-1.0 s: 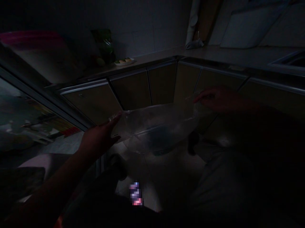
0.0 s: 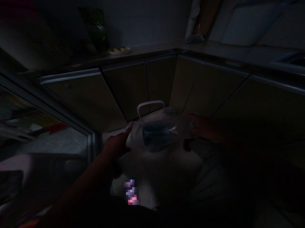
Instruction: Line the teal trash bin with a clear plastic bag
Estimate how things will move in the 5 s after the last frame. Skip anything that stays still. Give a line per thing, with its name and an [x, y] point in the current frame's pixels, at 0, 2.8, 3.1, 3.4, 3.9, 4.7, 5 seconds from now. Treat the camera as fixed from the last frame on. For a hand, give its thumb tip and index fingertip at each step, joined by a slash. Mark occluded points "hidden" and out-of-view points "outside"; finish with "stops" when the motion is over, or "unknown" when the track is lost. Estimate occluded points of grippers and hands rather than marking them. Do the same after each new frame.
left hand: [129, 150]/[132, 125] [139, 136]/[145, 127] [137, 139]/[139, 132] [141, 136]/[142, 136] [143, 142]/[146, 138] [142, 147]/[142, 143] [142, 144]/[141, 144]
right hand: [187, 129]/[184, 116] [152, 131]/[153, 130] [171, 116]/[171, 119] [166, 134]/[163, 134] [171, 140]/[167, 141] [173, 137]/[172, 138] [174, 136]/[174, 136]

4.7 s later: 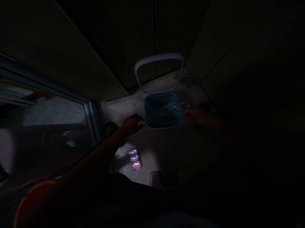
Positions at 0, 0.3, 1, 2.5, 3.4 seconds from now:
left hand: [144, 125]/[143, 120] [143, 122]/[142, 122] [147, 125]/[148, 124] [147, 128]/[148, 127] [157, 128]/[161, 129]
right hand: [185, 117]/[184, 118] [187, 115]/[186, 115] [187, 122]/[186, 122] [185, 121]/[185, 120] [171, 118]/[168, 118]

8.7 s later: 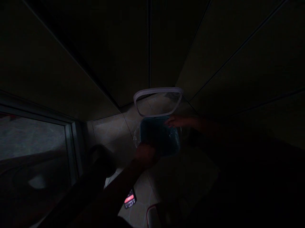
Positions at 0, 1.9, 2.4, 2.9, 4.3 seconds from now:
white hinged rim of the teal bin: [158, 102] [158, 102] [158, 102] [158, 102] [159, 136]
left hand: [159, 152]/[157, 149] [143, 118]/[142, 119] [144, 118]/[142, 119] [140, 115]/[138, 115] [143, 148]/[141, 136]

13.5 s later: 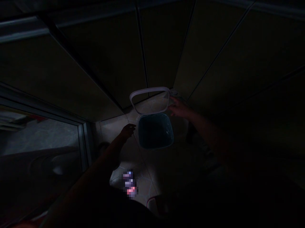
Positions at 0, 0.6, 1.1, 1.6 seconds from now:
clear plastic bag: [155, 131] [156, 131] [155, 132] [152, 157]
left hand: [136, 128]/[136, 125] [140, 136]/[140, 133] [131, 136]/[130, 133] [111, 150]/[117, 139]

